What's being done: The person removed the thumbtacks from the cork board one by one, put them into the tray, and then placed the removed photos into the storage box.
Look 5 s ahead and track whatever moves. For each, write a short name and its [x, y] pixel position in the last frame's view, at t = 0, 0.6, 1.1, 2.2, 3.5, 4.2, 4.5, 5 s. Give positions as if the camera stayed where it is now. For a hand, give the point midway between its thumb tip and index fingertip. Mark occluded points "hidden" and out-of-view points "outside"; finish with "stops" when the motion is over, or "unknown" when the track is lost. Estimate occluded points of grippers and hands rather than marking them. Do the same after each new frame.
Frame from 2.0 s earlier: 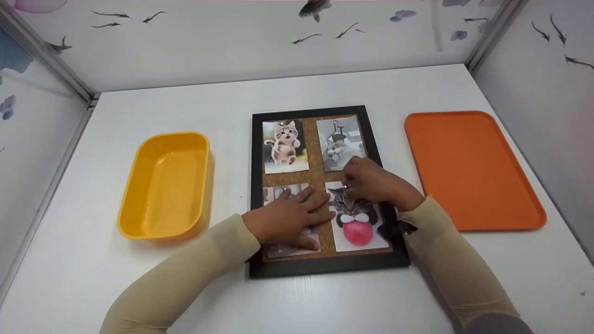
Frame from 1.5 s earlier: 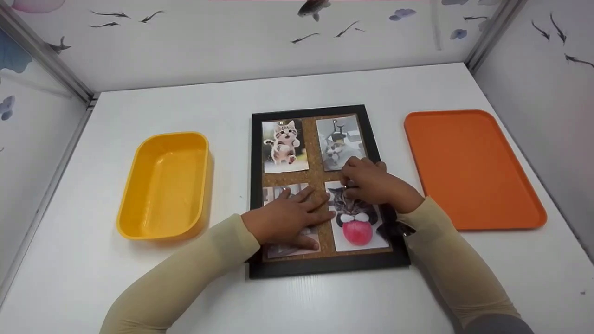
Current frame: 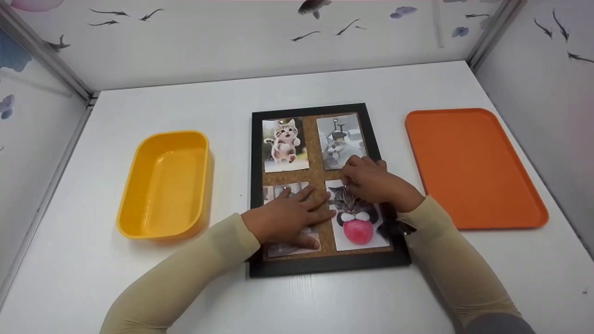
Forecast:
right hand: [352, 189] [354, 190] [352, 190] [365, 184] [437, 155] [456, 143] [463, 141] [461, 144]

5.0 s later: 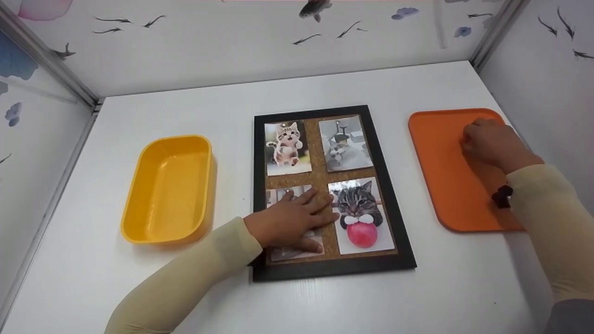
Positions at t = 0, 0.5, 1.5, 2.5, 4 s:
right hand: [466, 145] [465, 147] [423, 147] [376, 166] [358, 187]

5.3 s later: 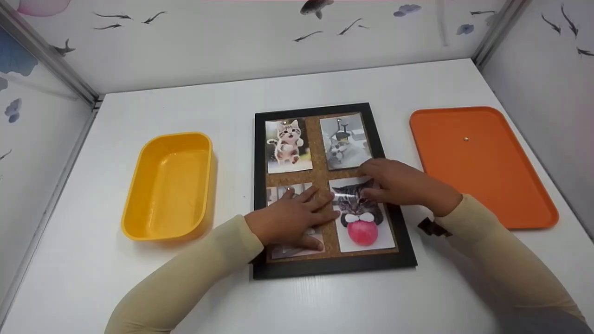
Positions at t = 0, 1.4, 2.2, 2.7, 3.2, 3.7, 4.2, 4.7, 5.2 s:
photo of tabby cat with pink ball: [361, 213] [361, 213] [360, 212] [360, 213] [361, 212] [376, 197] [368, 184] [363, 170] [362, 155]
right hand: [364, 187] [369, 189] [370, 195] [369, 199] [372, 198] [391, 182] [389, 171] [385, 159] [385, 147]

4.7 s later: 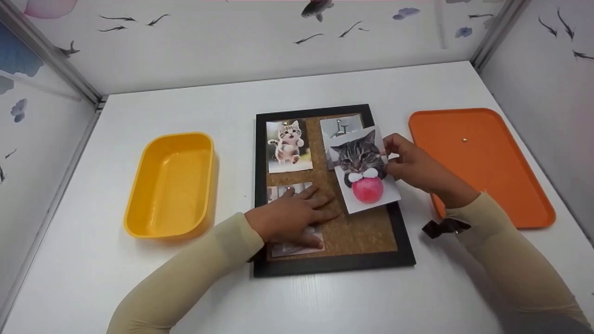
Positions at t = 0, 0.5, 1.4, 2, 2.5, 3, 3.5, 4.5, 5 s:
photo of tabby cat with pink ball: [363, 170] [362, 155] [348, 146] [337, 133] [328, 132] [315, 128] [303, 130] [266, 136] [237, 144]
left hand: [337, 229] [330, 226] [289, 211] [216, 199] [172, 195] [164, 202] [163, 208] stops
right hand: [384, 159] [384, 147] [371, 137] [358, 126] [348, 125] [337, 122] [324, 122] [288, 127] [260, 133]

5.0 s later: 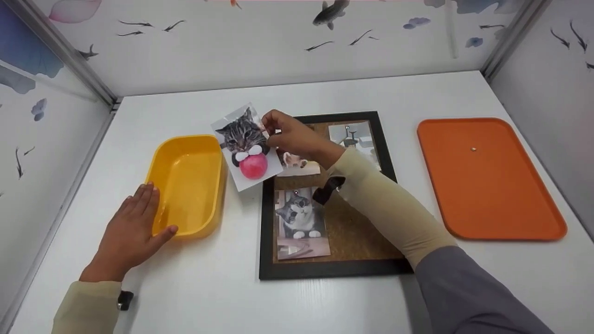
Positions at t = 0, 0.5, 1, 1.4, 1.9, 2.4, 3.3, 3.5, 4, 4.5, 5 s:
photo of tabby cat with pink ball: [247, 148] [225, 152] [206, 167] [196, 172] [180, 182] [174, 180] [174, 186] [175, 189] [173, 196] [172, 198] [176, 194]
right hand: [269, 137] [246, 142] [227, 157] [215, 162] [198, 174] [194, 173] [192, 178] [191, 181] [181, 188] [181, 193] [188, 191]

